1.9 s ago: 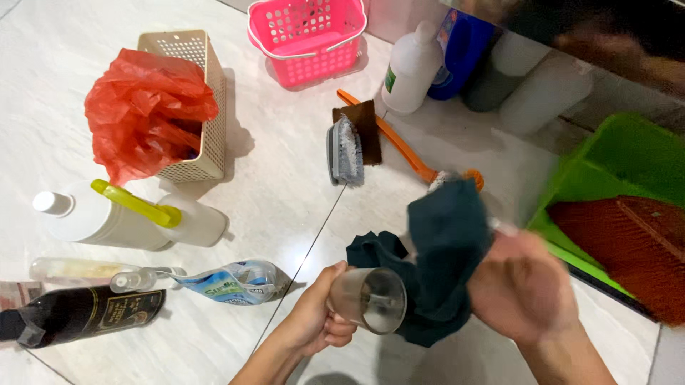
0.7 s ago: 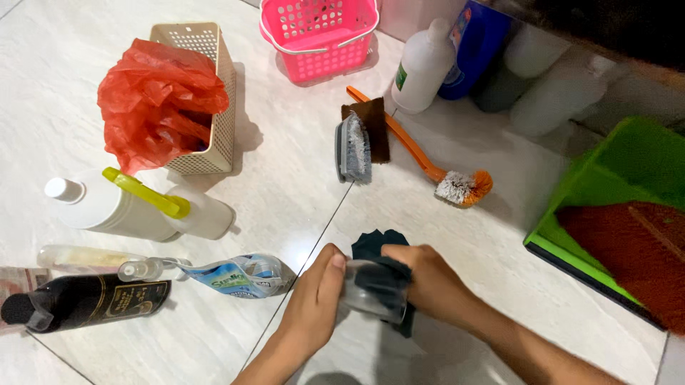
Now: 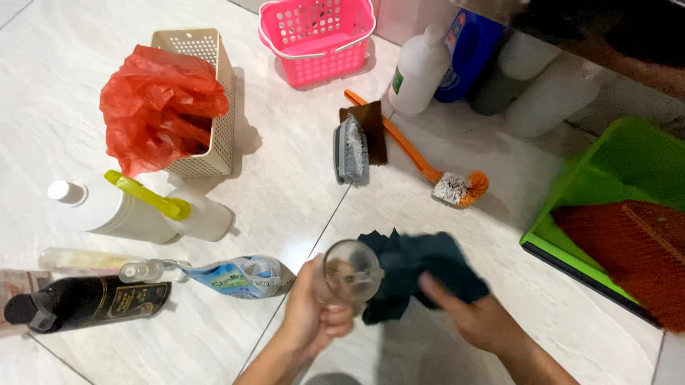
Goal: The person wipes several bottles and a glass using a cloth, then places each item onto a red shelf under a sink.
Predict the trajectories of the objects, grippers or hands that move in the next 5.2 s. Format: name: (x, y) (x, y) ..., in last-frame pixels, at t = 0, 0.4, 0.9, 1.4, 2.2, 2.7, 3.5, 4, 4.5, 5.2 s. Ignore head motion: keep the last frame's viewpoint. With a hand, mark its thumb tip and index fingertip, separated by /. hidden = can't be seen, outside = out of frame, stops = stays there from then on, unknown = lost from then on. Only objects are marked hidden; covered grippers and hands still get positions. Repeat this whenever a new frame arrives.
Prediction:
clear glass mug: (349, 274) (360, 275) (364, 269) (344, 269) (352, 278) (347, 274) (351, 271) (349, 282) (328, 276) (367, 292)
dark green cloth: (428, 269) (412, 269) (414, 275) (378, 260) (395, 278) (388, 274) (374, 281) (373, 273) (364, 287) (391, 261)
left hand: (317, 257)/(341, 290) (360, 273)/(383, 294) (390, 302)/(379, 236) (362, 265)/(348, 238) (366, 261)/(361, 241) (358, 254)/(348, 231) (336, 240)/(365, 249) (330, 252)/(360, 261) (311, 249)/(348, 259) (393, 299)/(373, 248)
right hand: (439, 291)/(425, 265) (386, 283)/(391, 276) (394, 282)/(385, 272) (394, 301)/(375, 259) (383, 296)/(378, 262) (378, 270)/(374, 257) (379, 276)/(379, 257) (372, 250)/(362, 244) (363, 283)/(350, 273) (393, 251)/(366, 262)

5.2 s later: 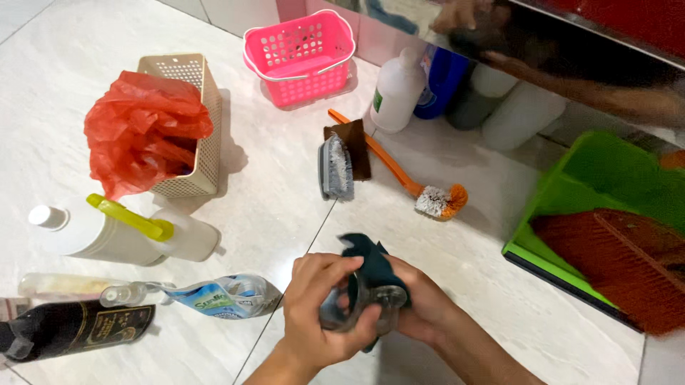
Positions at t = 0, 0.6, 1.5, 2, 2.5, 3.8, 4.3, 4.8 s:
clear glass mug: (353, 303) (360, 270) hidden outside outside stops
dark green cloth: (375, 273) (379, 332) (379, 332) (379, 332) (379, 332) (339, 275) (344, 281) (390, 279)
blue and white Sunlight refill pouch: (225, 297) (225, 297) hidden hidden hidden (240, 284) (301, 252) (353, 187)
left hand: (377, 309)/(357, 260) (384, 280)/(373, 230) outside outside outside (225, 263)/(229, 268) (292, 248)/(318, 270) (322, 145)/(365, 176)
right hand: (380, 263)/(355, 275) (374, 281)/(372, 263) outside outside outside (372, 246)/(373, 256) (339, 278)/(318, 272) (353, 302)/(345, 259)

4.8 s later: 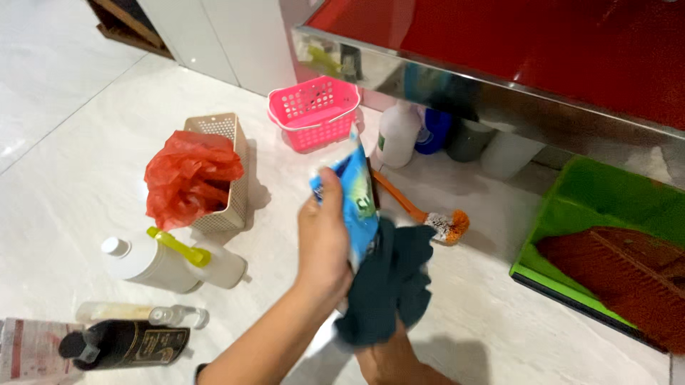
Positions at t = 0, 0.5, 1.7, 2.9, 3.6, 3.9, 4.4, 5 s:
dark green cloth: (387, 282) (406, 231) hidden hidden (364, 298) (359, 300) (275, 309) (169, 343)
blue and white Sunlight refill pouch: (355, 209) (355, 276) (487, 247) outside hidden hidden hidden hidden
left hand: (327, 175)/(361, 198) (347, 210)/(351, 219) (448, 100)/(466, 158) outside (338, 356)/(320, 334) (240, 286)/(208, 278) (203, 308)/(178, 309) (124, 348)/(98, 340)
right hand: (359, 305)/(353, 271) (441, 243)/(413, 234) (481, 260)/(475, 228) outside (368, 322)/(374, 297) (369, 280)/(376, 270) (297, 281)/(299, 282) (210, 312)/(217, 309)

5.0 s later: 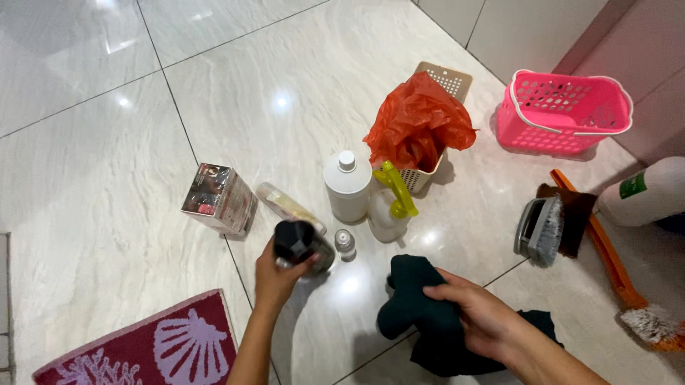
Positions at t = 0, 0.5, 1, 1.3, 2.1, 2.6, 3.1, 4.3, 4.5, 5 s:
dark green cloth: (423, 305) (448, 334) outside (525, 330) (571, 367) (618, 317) (568, 277) hidden hidden hidden
black shampoo pump bottle: (302, 248) (441, 357) outside (501, 375) (555, 316) (551, 305) (522, 353) outside hidden hidden
left hand: (318, 258)/(296, 235) outside/(463, 334) outside outside/(502, 368) (592, 356)/(545, 291) (557, 331)/(532, 303) (548, 302)/(542, 278) outside outside unknown
right hand: (427, 284)/(415, 278) (499, 316)/(461, 290) outside/(573, 378) (549, 335)/(549, 339) (585, 332)/(540, 303) (530, 330)/(552, 301) (562, 370)/(569, 319) outside unknown

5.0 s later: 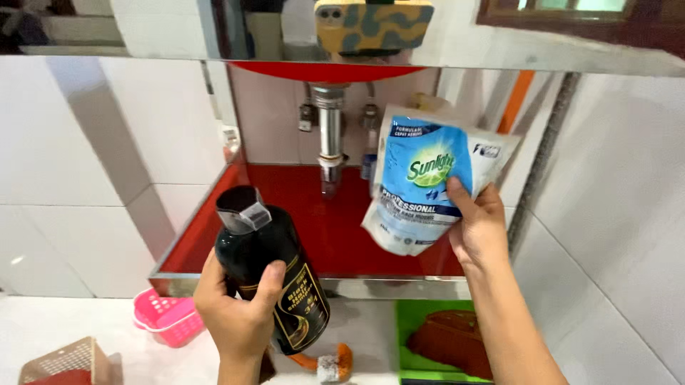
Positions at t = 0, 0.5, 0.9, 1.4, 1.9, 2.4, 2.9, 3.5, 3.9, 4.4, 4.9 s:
blue and white Sunlight refill pouch: (430, 180) (259, 144) (284, 131) (278, 127) (271, 128) (262, 128) (262, 128) hidden hidden hidden hidden
black shampoo pump bottle: (273, 276) (96, 263) (140, 280) (151, 273) (162, 257) (289, 151) (306, 129) (240, 213) hidden hidden hidden
left hand: (275, 263)/(252, 239) (82, 256)/(63, 255) (117, 293)/(99, 273) (138, 275)/(131, 256) (178, 257)/(156, 240) (208, 240)/(193, 223) (250, 243)/(212, 221) outside/(151, 370) outside outside outside
right hand: (451, 182)/(456, 167) (274, 133)/(278, 132) (293, 127)/(301, 130) (254, 153)/(274, 150) (200, 322)/(183, 237) (276, 169)/(310, 140) (295, 155)/(337, 140) outside outside outside outside

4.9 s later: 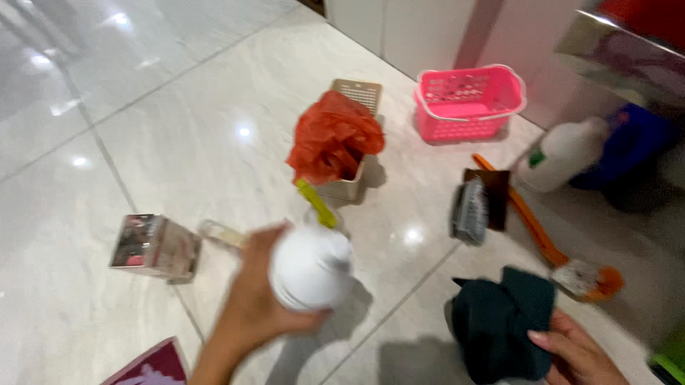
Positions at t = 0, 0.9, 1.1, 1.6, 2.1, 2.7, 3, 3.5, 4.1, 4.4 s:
dark green cloth: (501, 323) (472, 303) (473, 315) (499, 366) (497, 300) (509, 356) (498, 338) (497, 325) (511, 329) (605, 351)
large white ribbed bottle with white cap: (310, 271) outside (390, 353) (431, 362) (465, 342) (476, 365) (469, 363) (444, 305) outside (515, 353)
left hand: (323, 308)/(280, 225) (476, 366)/(473, 349) outside/(460, 351) outside/(458, 318) outside/(446, 303) outside/(461, 329) (492, 369)/(449, 306) (474, 320)/(454, 296) (488, 352)/(504, 350) outside/(479, 307)
right hand: (491, 331)/(494, 323) (427, 364)/(451, 315) (426, 313)/(447, 309) (444, 308)/(451, 333) (484, 325)/(492, 299) (504, 301)/(480, 325) (496, 338)/(482, 315) (460, 343)/(470, 330) (571, 340)/(522, 312) (565, 322)/(545, 312)

